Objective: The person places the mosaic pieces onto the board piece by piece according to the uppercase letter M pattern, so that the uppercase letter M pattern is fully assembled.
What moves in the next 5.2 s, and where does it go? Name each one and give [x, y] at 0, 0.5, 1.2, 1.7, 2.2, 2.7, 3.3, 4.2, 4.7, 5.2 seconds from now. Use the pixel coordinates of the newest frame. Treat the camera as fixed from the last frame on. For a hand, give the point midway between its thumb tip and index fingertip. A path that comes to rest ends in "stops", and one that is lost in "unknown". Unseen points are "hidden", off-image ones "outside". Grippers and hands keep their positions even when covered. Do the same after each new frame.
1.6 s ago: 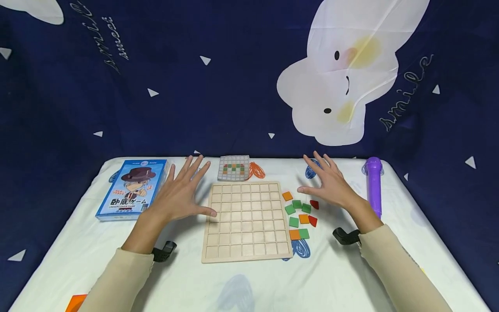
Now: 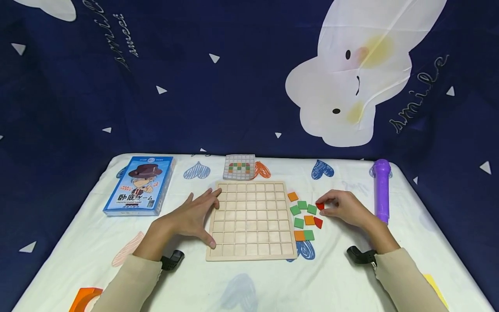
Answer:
red quarter-circle tile: [320, 206] [320, 207] [320, 204] [301, 189] [283, 193] [261, 196] [248, 197] [237, 200] [235, 200] [231, 206]
right hand: [314, 209] [314, 209] [314, 207] [297, 195] [273, 199] [252, 203] [237, 202] [231, 205] [227, 207] [225, 209]

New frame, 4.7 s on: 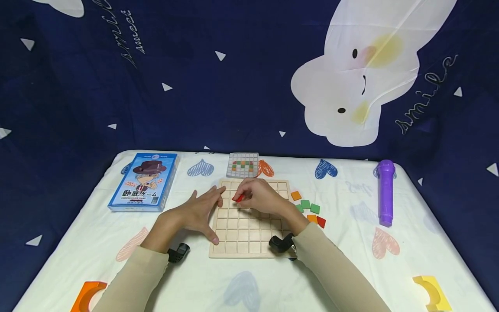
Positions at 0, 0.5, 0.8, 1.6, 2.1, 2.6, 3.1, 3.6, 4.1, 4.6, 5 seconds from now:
right hand: [230, 204] [228, 207] [229, 207] [229, 207] [229, 207] [240, 199] [278, 195] [297, 200] [300, 207] stops

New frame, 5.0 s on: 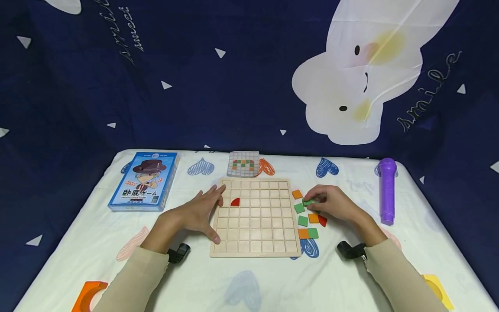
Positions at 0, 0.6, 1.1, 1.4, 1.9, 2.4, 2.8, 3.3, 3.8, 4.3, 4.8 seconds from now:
green square tile: [308, 203] [303, 193] [288, 197] [276, 197] [256, 198] [247, 201] stops
left hand: [215, 227] [215, 226] [215, 226] [215, 226] [215, 226] [215, 226] [215, 226] [217, 222] [218, 216] [215, 226] [216, 226]
right hand: [302, 205] [300, 195] [284, 200] [272, 199] [253, 200] [241, 203] [239, 206] [238, 207] [239, 207] [242, 202] [262, 196]

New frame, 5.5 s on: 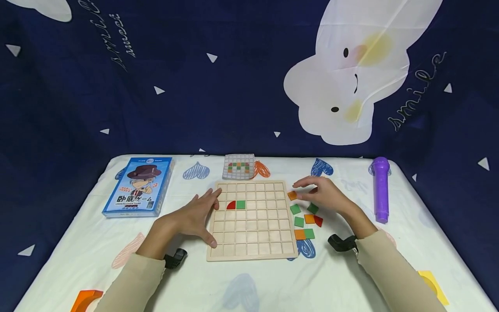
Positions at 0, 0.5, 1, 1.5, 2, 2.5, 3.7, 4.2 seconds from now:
orange square tile: [292, 196] [292, 196] [293, 197] [292, 197] [293, 194] [285, 194] [252, 204] [250, 204]
right hand: [291, 193] [287, 196] [287, 198] [287, 198] [287, 196] [280, 196] [247, 205] [245, 206]

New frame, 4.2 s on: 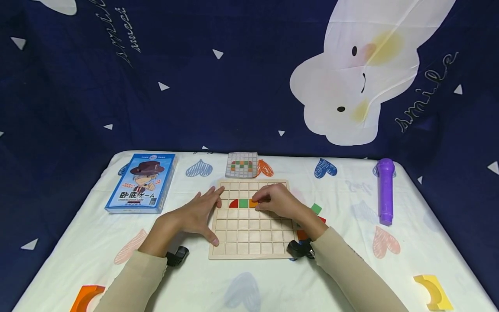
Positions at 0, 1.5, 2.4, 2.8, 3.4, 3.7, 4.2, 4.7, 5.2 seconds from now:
green square tile: [316, 209] [316, 209] [316, 209] [316, 209] [317, 210] [317, 211] [318, 210] [315, 205] [299, 203]
right hand: [247, 205] [260, 201] [304, 202] [310, 209] [310, 213] [310, 213] [308, 212] [306, 209] [294, 206]

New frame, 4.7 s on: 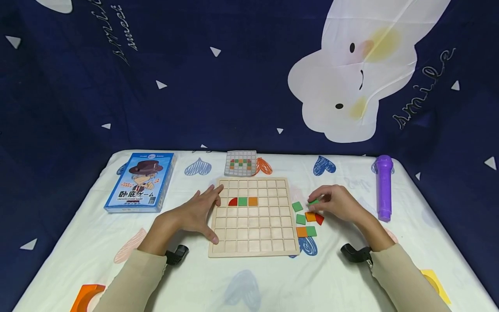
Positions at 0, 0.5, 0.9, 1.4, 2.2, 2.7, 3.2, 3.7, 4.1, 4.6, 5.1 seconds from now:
green square tile: [313, 203] [298, 201] [283, 199] [269, 200] [263, 201] stops
right hand: [305, 206] [293, 204] [277, 201] [263, 202] [256, 203] [257, 204] [257, 203] [263, 198] [286, 199] [307, 207] [313, 215]

